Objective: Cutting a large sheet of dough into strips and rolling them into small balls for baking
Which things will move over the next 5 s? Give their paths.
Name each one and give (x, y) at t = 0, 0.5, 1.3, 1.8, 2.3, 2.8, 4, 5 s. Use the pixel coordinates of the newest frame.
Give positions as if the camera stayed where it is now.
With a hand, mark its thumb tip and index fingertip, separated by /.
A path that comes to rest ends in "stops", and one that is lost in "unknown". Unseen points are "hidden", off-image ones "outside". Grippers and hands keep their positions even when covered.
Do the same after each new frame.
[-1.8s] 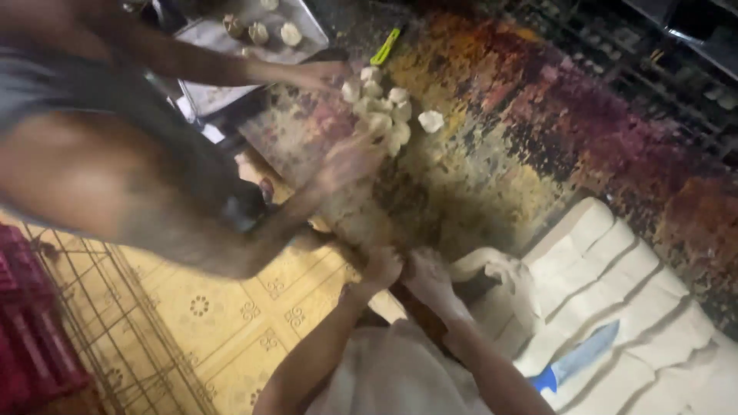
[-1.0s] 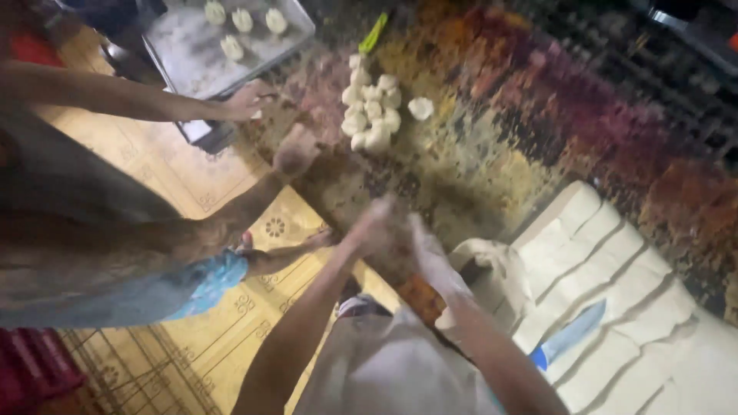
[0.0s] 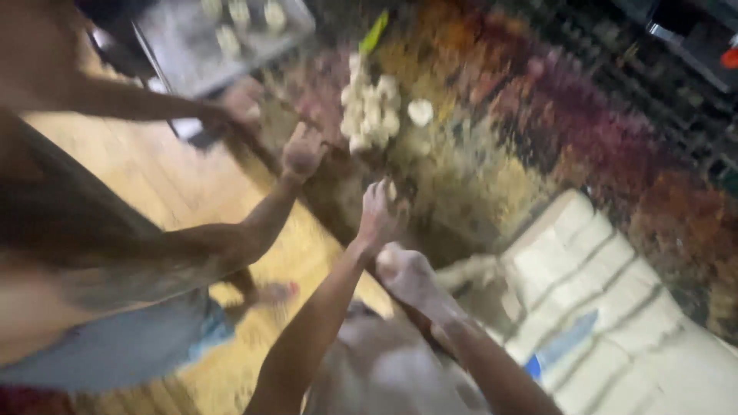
dough strip: (470, 272) (485, 270) (488, 297) (499, 277) (493, 296) (485, 290) (449, 268) (426, 289)
small dough piece: (390, 190) (427, 109) stops
small dough piece: hidden hidden (394, 170) (412, 119) (412, 119) (412, 119) hidden hidden
left hand: (399, 205)/(383, 182) (424, 260)/(425, 248) (418, 230)/(403, 190) (441, 259)/(439, 249) (422, 222)/(413, 224) (427, 257)/(426, 246) (408, 252)/(407, 216) (409, 212)/(391, 181)
right hand: (384, 268)/(395, 259) (430, 272)/(423, 260) (408, 263)/(419, 242) (437, 276)/(446, 257) (413, 274)/(423, 271) (429, 282)/(432, 249) (415, 262)/(409, 225) (413, 252)/(416, 251)

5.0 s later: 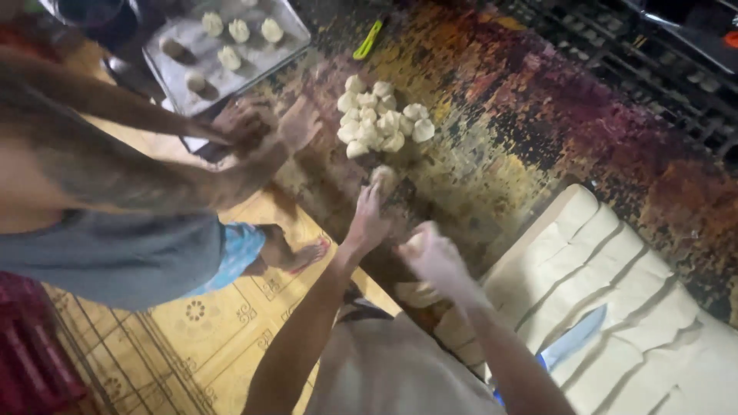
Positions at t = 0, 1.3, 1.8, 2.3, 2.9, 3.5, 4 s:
dough strip: (417, 288) (409, 273) (410, 269) (394, 268) (411, 273) (403, 247) hidden
dough strip: hidden hidden hidden hidden (527, 254) (527, 254) (582, 247)
small dough piece: (383, 179) (366, 160) (366, 160) hidden hidden hidden hidden
small dough piece: hidden hidden hidden hidden hidden (351, 219) (328, 141)
left hand: (401, 212)/(382, 183) (407, 263)/(401, 253) (415, 239)/(406, 252) (393, 203)/(377, 179) (415, 259)/(405, 268) (369, 240)/(372, 224) (494, 300)/(491, 297)
right hand: (406, 253)/(409, 251) (413, 277)/(401, 250) (424, 254)/(422, 245) (371, 262)/(379, 240) (410, 286)/(418, 265) (384, 253)/(392, 248) (571, 303)/(579, 282)

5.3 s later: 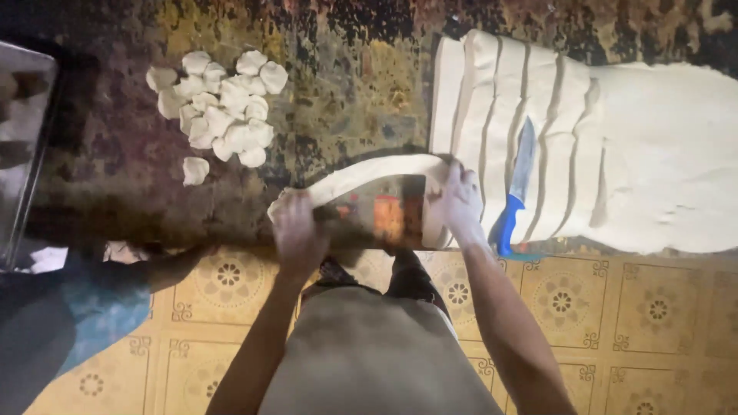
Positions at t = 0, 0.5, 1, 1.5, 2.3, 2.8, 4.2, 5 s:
dough strip: (386, 165) (406, 194) (409, 141) (388, 173) (417, 167) (416, 163) (418, 169) (429, 191)
small dough piece: hidden hidden hidden hidden (321, 236) (218, 186) stops
left hand: (328, 219)/(307, 199) (333, 207)/(323, 188) (342, 214)/(327, 189) (305, 241)/(294, 215) (321, 221)/(328, 237) (317, 238)/(278, 211) (335, 228)/(310, 204) (309, 217)/(270, 206)
right hand: (429, 197)/(454, 166) (464, 225)/(452, 199) (351, 217)/(337, 194) (346, 228)/(342, 209) (342, 255)/(348, 241) (338, 244)/(317, 213) (348, 239)/(334, 227) (348, 239)/(331, 204)

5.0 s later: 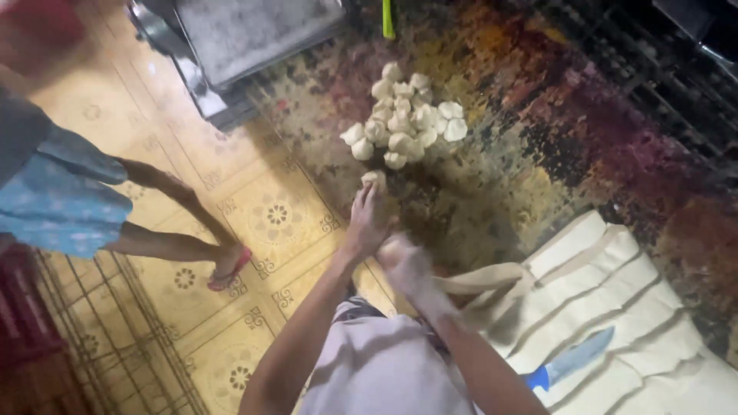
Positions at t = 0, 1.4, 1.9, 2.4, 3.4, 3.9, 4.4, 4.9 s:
dough strip: (490, 278) (492, 279) (498, 270) (494, 285) (497, 276) (495, 290) (491, 287) (502, 302)
small dough piece: (374, 181) (385, 146) (385, 146) hidden hidden hidden hidden hidden
left hand: (390, 213)/(378, 182) (409, 263)/(409, 236) (431, 247)/(422, 255) (418, 213)/(410, 177) (434, 233)/(423, 240) (420, 258)/(427, 246) (449, 247)/(436, 253) (429, 221)/(436, 187)
right hand: (401, 252)/(415, 219) (407, 271)/(411, 236) (432, 274)/(428, 247) (416, 254)/(418, 243) (423, 277)/(429, 272) (439, 276)/(429, 245) (448, 270)/(446, 244) (437, 250)/(450, 219)

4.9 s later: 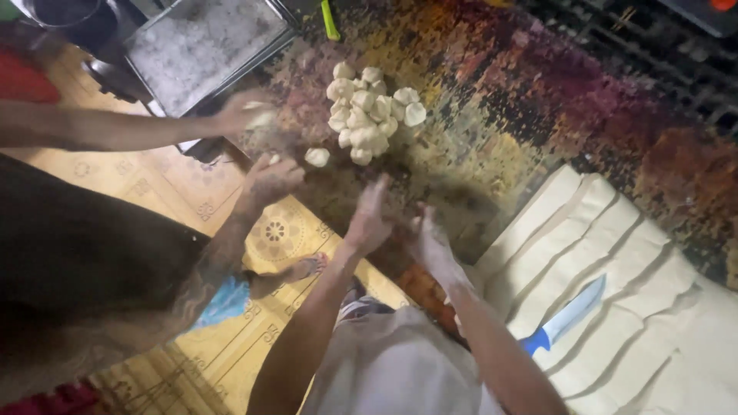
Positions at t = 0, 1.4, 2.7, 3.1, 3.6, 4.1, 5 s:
dough strip: (482, 282) (447, 293) (453, 300) (448, 298) (461, 312) (420, 256) (388, 241)
left hand: (394, 219)/(391, 184) (418, 258)/(415, 241) (436, 271)/(435, 258) (435, 255)/(421, 264) (412, 236)/(400, 199) (418, 258)/(418, 248) (369, 225)/(352, 194)
right hand: (410, 245)/(416, 213) (423, 266)/(415, 238) (437, 280)/(437, 272) (434, 278)/(431, 275) (431, 257)/(433, 221) (420, 274)/(418, 260) (367, 249)/(376, 251)

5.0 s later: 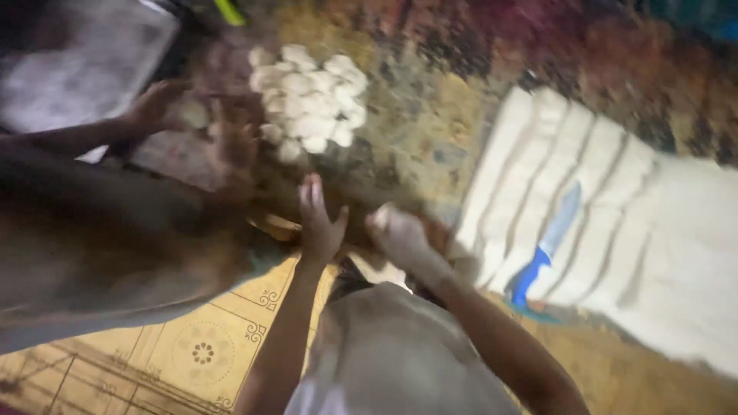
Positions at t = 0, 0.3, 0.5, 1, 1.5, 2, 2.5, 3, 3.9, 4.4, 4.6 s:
blue-handled knife: (548, 244) (548, 244) (571, 225) (652, 210) (626, 227) stops
dough strip: (381, 219) (431, 239) hidden hidden hidden hidden hidden hidden hidden hidden hidden
dough strip: (517, 184) (517, 184) (517, 184) (526, 172) (532, 166) (438, 200) (430, 242) (491, 209) (480, 224) (508, 218) (501, 215)
left hand: (351, 208)/(323, 183) (435, 247)/(429, 246) (494, 246)/(488, 247) (573, 108)/(567, 73) (552, 172)/(555, 159) (375, 225)/(369, 202) (384, 215)/(376, 199) (408, 236)/(401, 207) (373, 240)/(363, 227) (392, 229)/(390, 243) (386, 228)/(384, 242)
right hand: (361, 234)/(370, 232) (456, 264)/(470, 248) (521, 271)/(555, 245) (650, 239)/(674, 218) (550, 122)/(553, 115) (480, 245)/(512, 222) (483, 273)/(488, 248) (416, 240)/(416, 219) (389, 264)/(384, 241) (411, 254)/(405, 243) (412, 267)/(410, 259)

